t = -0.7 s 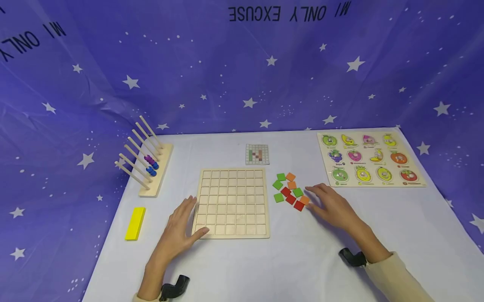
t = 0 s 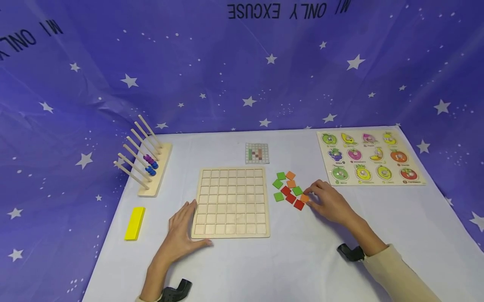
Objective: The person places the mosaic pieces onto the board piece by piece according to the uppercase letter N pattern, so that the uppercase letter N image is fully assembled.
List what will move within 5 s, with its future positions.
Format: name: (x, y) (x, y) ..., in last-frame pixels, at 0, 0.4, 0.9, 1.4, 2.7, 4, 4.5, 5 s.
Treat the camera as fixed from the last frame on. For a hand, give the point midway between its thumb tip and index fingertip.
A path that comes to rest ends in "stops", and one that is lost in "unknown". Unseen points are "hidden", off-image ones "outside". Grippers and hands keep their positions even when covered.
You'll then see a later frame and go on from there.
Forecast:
orange square tile: (305, 198) (305, 197) (305, 198) (306, 197) (258, 187) (241, 189) stops
right hand: (306, 200) (305, 200) (305, 200) (305, 200) (257, 189) (240, 191) stops

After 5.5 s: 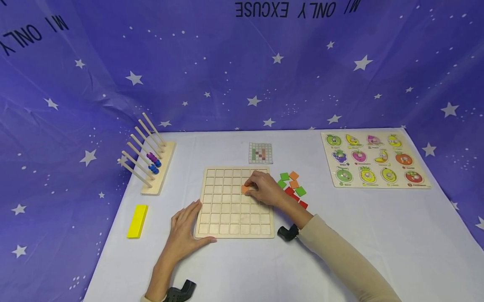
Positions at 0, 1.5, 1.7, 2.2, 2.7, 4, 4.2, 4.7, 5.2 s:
orange square tile: (294, 185) (294, 185) (294, 185) (294, 184) (294, 184) (263, 187) (252, 191) (245, 196) (245, 197)
right hand: (244, 191) (291, 186) (292, 187) (292, 186) (292, 186) (261, 189) (251, 193) (242, 199) (242, 200)

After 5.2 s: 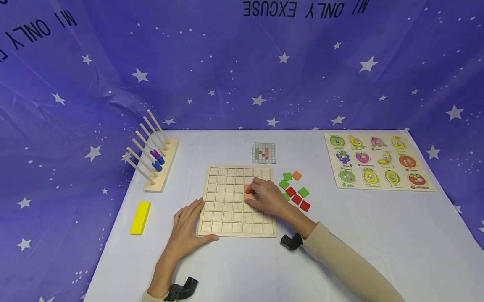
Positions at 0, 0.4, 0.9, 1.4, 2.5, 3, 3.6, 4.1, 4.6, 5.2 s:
orange square tile: (297, 175) (297, 175) (297, 175) hidden (297, 175) (296, 175) (294, 175) (268, 186) (249, 205) (249, 206)
right hand: (245, 199) (245, 200) (248, 198) (282, 181) (296, 177) (296, 178) (293, 178) (268, 189) (248, 207) (248, 210)

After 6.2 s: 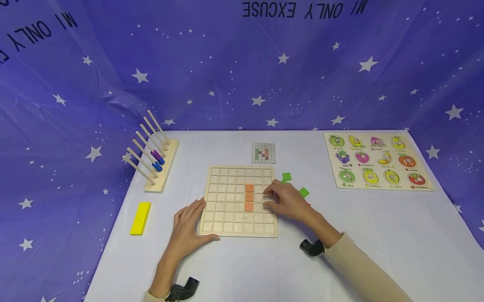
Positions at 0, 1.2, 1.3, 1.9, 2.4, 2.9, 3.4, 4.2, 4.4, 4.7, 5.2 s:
red square tile: hidden (296, 199) (295, 199) (295, 199) (285, 194) (263, 201) (249, 214) stops
right hand: (263, 201) (296, 203) (296, 203) (296, 203) (286, 198) (263, 205) (248, 218) (248, 220) (248, 220) (248, 220) (276, 204)

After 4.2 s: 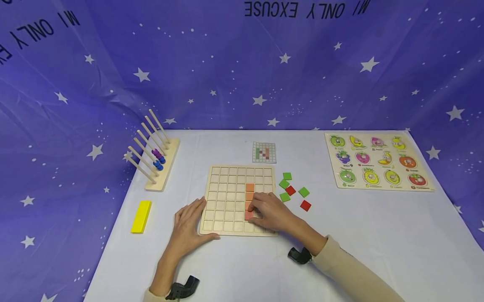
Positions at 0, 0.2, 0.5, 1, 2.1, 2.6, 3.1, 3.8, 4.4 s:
red square tile: (306, 206) (306, 206) (306, 206) hidden (306, 205) (305, 204) (295, 198) (260, 199) (242, 204)
right hand: (248, 219) (249, 219) (249, 219) (277, 204) (304, 209) (304, 208) (293, 202) (258, 202) (239, 207)

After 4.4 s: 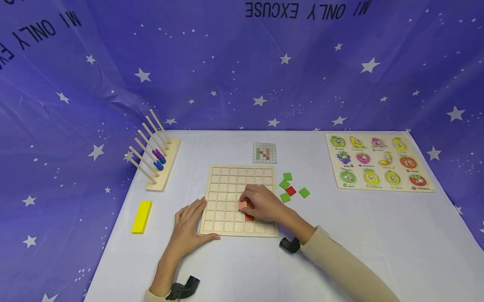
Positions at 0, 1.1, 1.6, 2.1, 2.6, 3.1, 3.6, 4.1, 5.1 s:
right hand: (240, 208) (237, 209) (237, 209) (246, 202) (279, 190) (290, 192) stops

